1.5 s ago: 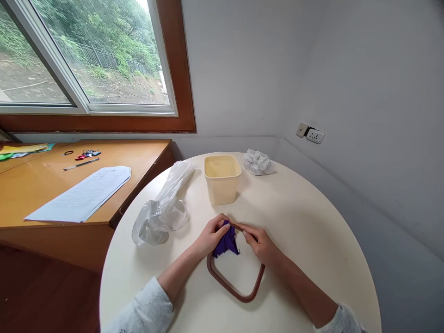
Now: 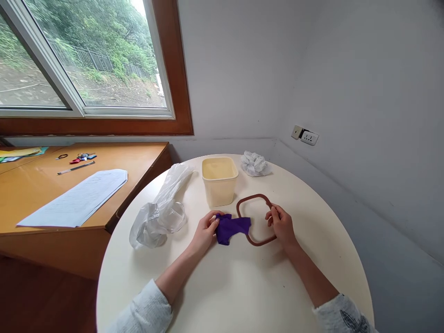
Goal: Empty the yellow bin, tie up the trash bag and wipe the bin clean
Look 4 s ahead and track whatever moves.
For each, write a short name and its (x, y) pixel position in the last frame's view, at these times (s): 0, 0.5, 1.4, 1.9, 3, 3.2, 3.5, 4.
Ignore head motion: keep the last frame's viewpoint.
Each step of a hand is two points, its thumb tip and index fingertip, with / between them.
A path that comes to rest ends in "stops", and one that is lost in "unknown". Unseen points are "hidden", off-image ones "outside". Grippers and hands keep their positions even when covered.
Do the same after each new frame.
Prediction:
brown square bin rim: (257, 219) (278, 207) (283, 208) stops
purple cloth: (229, 228) (220, 233) (223, 232) (227, 231) (229, 230) (229, 228) (229, 223) (227, 229)
left hand: (223, 217)/(225, 216) (221, 214)/(221, 212) (221, 219)/(220, 214) (222, 227)/(224, 213) (222, 219)/(218, 220) (220, 218)/(216, 220) (215, 214)/(213, 217) (213, 218)/(212, 219)
right hand: (272, 206)/(266, 205) (294, 203)/(290, 204) (302, 203)/(301, 195) (243, 222)/(237, 215) (238, 227)/(243, 228) (239, 226)/(242, 227) (240, 224)/(243, 225) (250, 228)/(245, 229)

